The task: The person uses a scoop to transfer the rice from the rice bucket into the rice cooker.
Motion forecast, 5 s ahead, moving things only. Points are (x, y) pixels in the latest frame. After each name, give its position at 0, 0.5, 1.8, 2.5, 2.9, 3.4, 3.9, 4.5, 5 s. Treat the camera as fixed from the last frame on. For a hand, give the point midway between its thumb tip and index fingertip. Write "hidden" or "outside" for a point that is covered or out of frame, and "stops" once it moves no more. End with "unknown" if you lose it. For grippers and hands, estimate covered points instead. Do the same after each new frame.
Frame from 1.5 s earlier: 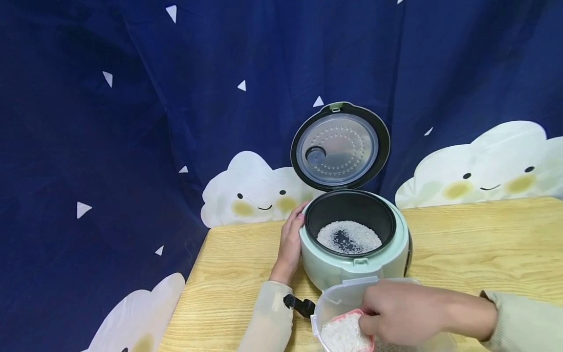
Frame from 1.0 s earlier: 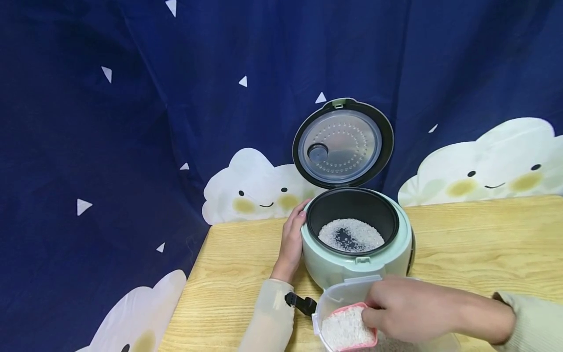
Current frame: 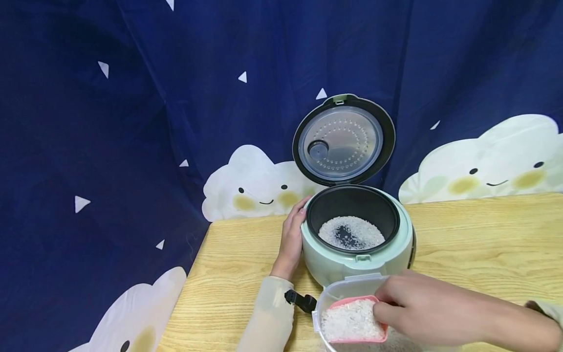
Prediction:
pink plastic rice scoop: (361, 320) (367, 305) (373, 213) (369, 204) (369, 194) (369, 191) (368, 212) (370, 258) (376, 293)
right hand: (384, 320) (395, 307) (396, 225) (390, 211) (388, 207) (391, 208) (391, 229) (393, 273) (404, 305)

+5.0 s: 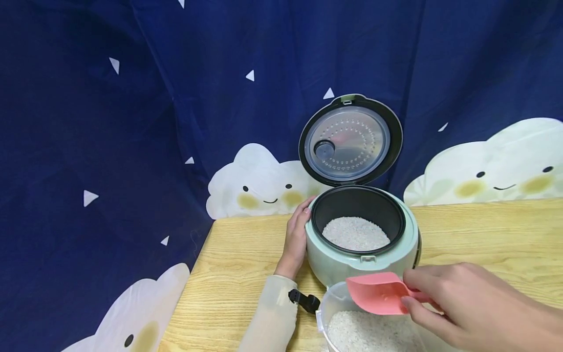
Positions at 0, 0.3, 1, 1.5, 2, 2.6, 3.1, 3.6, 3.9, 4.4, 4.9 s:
pink plastic rice scoop: (381, 294) (378, 311) (381, 319) (374, 325) (374, 328) (370, 330) (368, 332) (364, 333) (363, 333) stops
right hand: (409, 307) (402, 317) (403, 319) (391, 328) (391, 332) (385, 335) (380, 341) (377, 342) (376, 340) (374, 339) (371, 337)

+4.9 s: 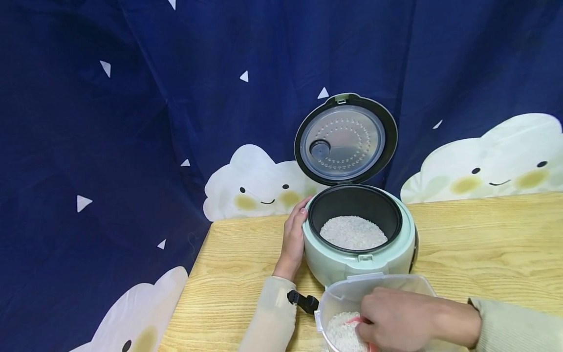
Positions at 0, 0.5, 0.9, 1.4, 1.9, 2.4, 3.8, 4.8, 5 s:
right hand: (370, 336) (370, 337) (371, 337) (370, 337) (370, 335) (369, 334) (380, 337) (379, 330) (379, 325)

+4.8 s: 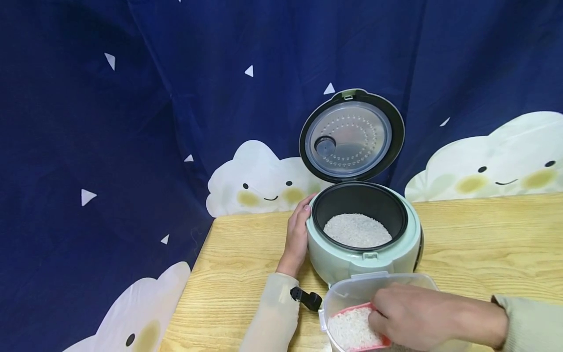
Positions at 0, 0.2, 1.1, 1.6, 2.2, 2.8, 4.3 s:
pink plastic rice scoop: (362, 328) (363, 326) (366, 319) (365, 312) (366, 297) (379, 260) (385, 207)
right hand: (383, 328) (383, 324) (385, 314) (386, 309) (388, 296) (405, 268) (408, 219)

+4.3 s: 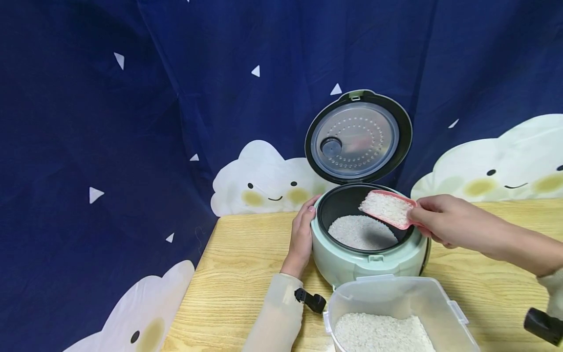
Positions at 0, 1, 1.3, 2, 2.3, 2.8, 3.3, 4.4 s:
pink plastic rice scoop: (391, 209) (388, 203) (388, 198) (392, 190) (392, 191) (393, 202) (388, 228) (397, 295)
right hand: (415, 221) (409, 213) (409, 208) (414, 203) (415, 205) (418, 217) (415, 244) (428, 301)

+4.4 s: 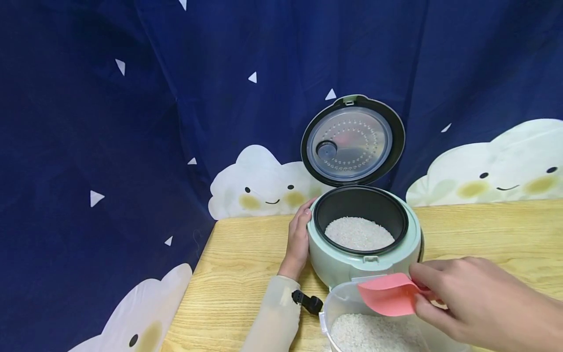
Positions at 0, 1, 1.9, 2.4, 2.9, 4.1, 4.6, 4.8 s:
pink plastic rice scoop: (391, 294) (392, 316) (391, 334) (391, 343) (390, 343) (375, 333) stops
right hand: (421, 300) (420, 320) (400, 328) (400, 340) (403, 337) (389, 338) (385, 341) (385, 342)

